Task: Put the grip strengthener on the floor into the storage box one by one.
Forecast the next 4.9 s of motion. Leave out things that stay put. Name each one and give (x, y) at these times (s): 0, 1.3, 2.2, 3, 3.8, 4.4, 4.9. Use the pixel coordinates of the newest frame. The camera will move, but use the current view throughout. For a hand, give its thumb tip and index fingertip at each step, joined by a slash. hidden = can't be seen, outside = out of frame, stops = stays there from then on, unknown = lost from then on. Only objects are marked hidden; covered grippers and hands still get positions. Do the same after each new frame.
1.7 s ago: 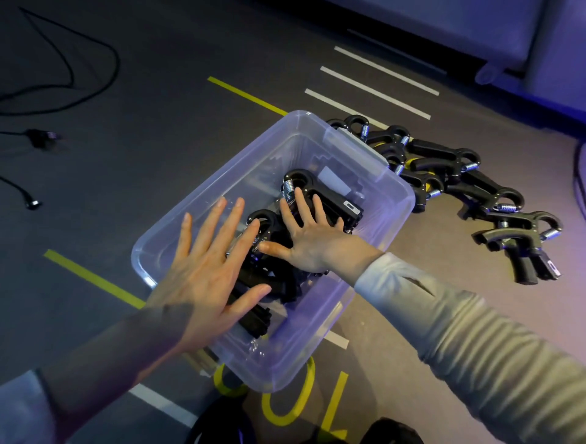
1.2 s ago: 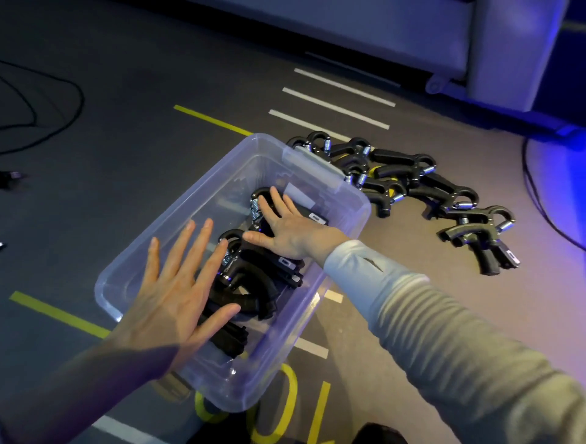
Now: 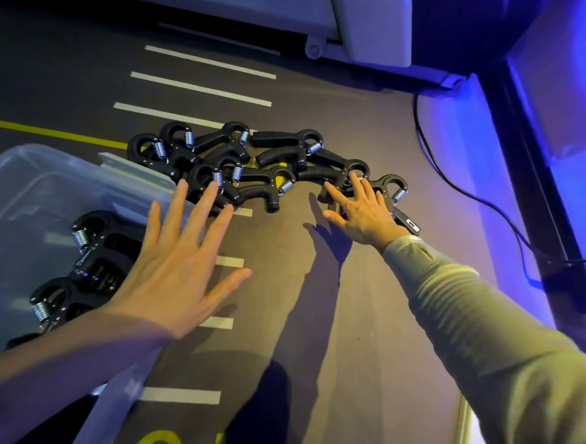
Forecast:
black grip strengthener: (337, 170) (318, 220) (283, 257) (75, 212) (6, 321) (45, 299) (74, 318)
left hand: (252, 266)/(230, 204) (250, 267)/(228, 197) (207, 333)/(197, 249) (69, 380)/(26, 267) outside (43, 370)/(47, 301) (46, 358)/(69, 302)
right hand: (325, 210)/(329, 181) (309, 261)/(315, 229) (253, 271)/(259, 246) (24, 295)/(53, 168) outside/(0, 330) outside/(66, 330) outside/(69, 362)

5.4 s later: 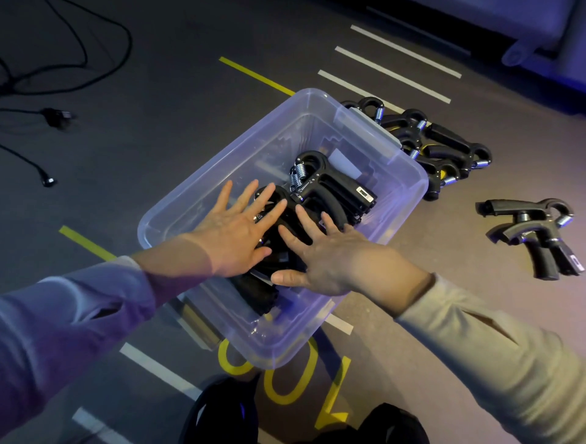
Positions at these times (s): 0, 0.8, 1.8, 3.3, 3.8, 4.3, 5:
black grip strengthener: (529, 217) (529, 217) (529, 217) (539, 228) (403, 159) (265, 249) (232, 263)
left hand: (276, 242)/(287, 193) (254, 260)/(225, 218) (435, 272)/(406, 226) (434, 270)/(413, 223) (320, 292)/(301, 232) (239, 278)/(235, 216) (240, 275)/(232, 239)
right hand: (270, 277)/(276, 225) (264, 283)/(274, 227) (523, 255)/(519, 255) (529, 249)/(520, 236) (425, 233)/(410, 195) (294, 272)/(294, 255) (248, 297)/(238, 260)

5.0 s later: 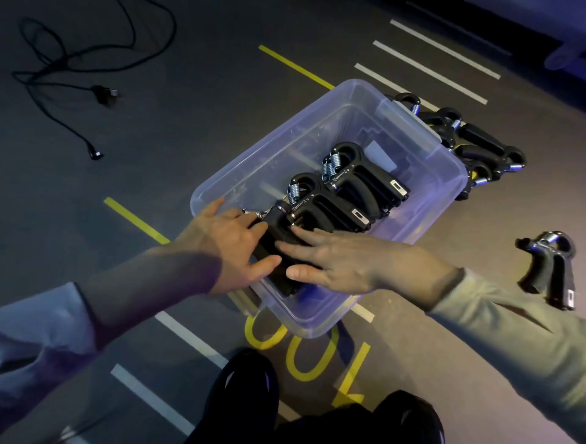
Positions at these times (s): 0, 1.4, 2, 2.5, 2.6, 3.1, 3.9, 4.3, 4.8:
black grip strengthener: (273, 240) (284, 244) (306, 246) stops
black grip strengthener: (549, 265) (549, 265) (549, 265) (549, 265) (573, 264) (560, 257) (372, 154) (361, 165) (357, 170)
left hand: (282, 250)/(270, 219) (272, 254)/(290, 221) (427, 245)/(409, 185) (478, 273)/(441, 231) (476, 271)/(440, 231) (483, 271)/(452, 222) (324, 239)/(313, 189) (323, 237)/(312, 192) (324, 241)/(314, 198)
right hand: (287, 273)/(275, 240) (287, 287)/(295, 259) (446, 240)/(459, 197) (533, 267)/(522, 267) (530, 265)/(518, 265) (537, 254)/(523, 249) (340, 187)/(347, 164) (334, 210)/(347, 179) (343, 212)/(346, 172)

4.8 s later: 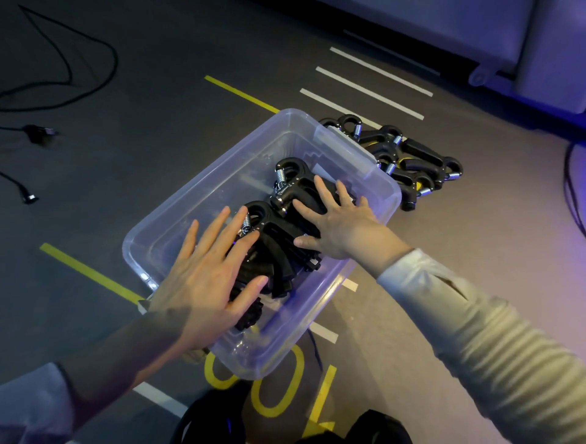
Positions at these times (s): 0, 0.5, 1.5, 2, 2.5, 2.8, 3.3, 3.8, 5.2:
black grip strengthener: (376, 171) (376, 171) (376, 171) (380, 177) (393, 195) (397, 193) (464, 170) (345, 183) (272, 237)
left hand: (266, 273)/(257, 228) (288, 270)/(277, 236) (421, 243)/(399, 205) (420, 241)/(398, 206) (422, 242)/(400, 205) (422, 241)/(401, 205) (414, 251)/(398, 186) (254, 329)/(246, 266) (244, 278)/(234, 224)
right hand: (292, 237)/(293, 196) (326, 196)/(327, 176) (376, 192)/(377, 180) (383, 204)/(379, 192) (392, 212)/(401, 212) (417, 197)/(417, 198) (509, 176)/(508, 170) (352, 184)/(357, 157) (268, 275)/(242, 248)

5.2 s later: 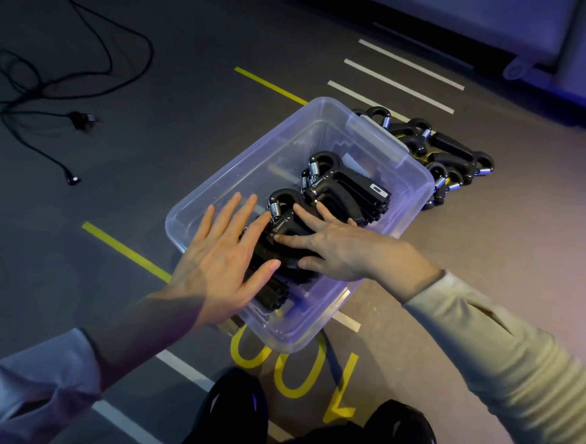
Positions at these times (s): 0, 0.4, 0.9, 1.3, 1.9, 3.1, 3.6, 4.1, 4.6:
black grip strengthener: (436, 181) (436, 181) (436, 181) (436, 181) (425, 178) (279, 243) (262, 259) (259, 265) (273, 252)
left hand: (280, 256)/(269, 206) (282, 258)/(270, 212) (405, 242)/(401, 202) (417, 258)/(435, 194) (423, 248)/(434, 188) (221, 230)/(219, 173) (238, 229)/(230, 183) (261, 231)/(243, 186) (292, 213)/(254, 183)
right hand: (297, 258)/(273, 232) (306, 240)/(286, 204) (443, 182)/(426, 220) (434, 196)/(432, 185) (416, 190)/(415, 188) (264, 268)/(289, 252) (247, 285)/(239, 239) (287, 291)/(244, 240) (321, 226)/(301, 202)

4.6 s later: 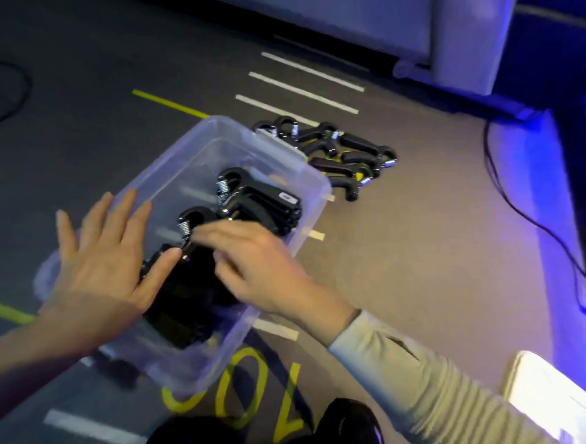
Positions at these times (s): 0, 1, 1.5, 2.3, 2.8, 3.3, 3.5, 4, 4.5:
black grip strengthener: (345, 176) (349, 178) (352, 184) (288, 154) (235, 168) (249, 191) (248, 188) (245, 185) (250, 185)
left hand: (184, 242)/(147, 215) (345, 236)/(327, 186) (344, 235)/(325, 183) (208, 284)/(190, 259) (176, 292)/(168, 270) (176, 293)/(169, 272) (177, 293)/(168, 273) (178, 292)/(170, 271) (257, 262)/(242, 221)
right hand: (217, 250)/(195, 228) (335, 196)/(326, 187) (342, 195)/(335, 179) (296, 170)/(288, 125) (235, 201)/(222, 157) (250, 229)/(259, 216) (249, 228)/(251, 213) (246, 230)/(238, 198) (312, 180)/(319, 150)

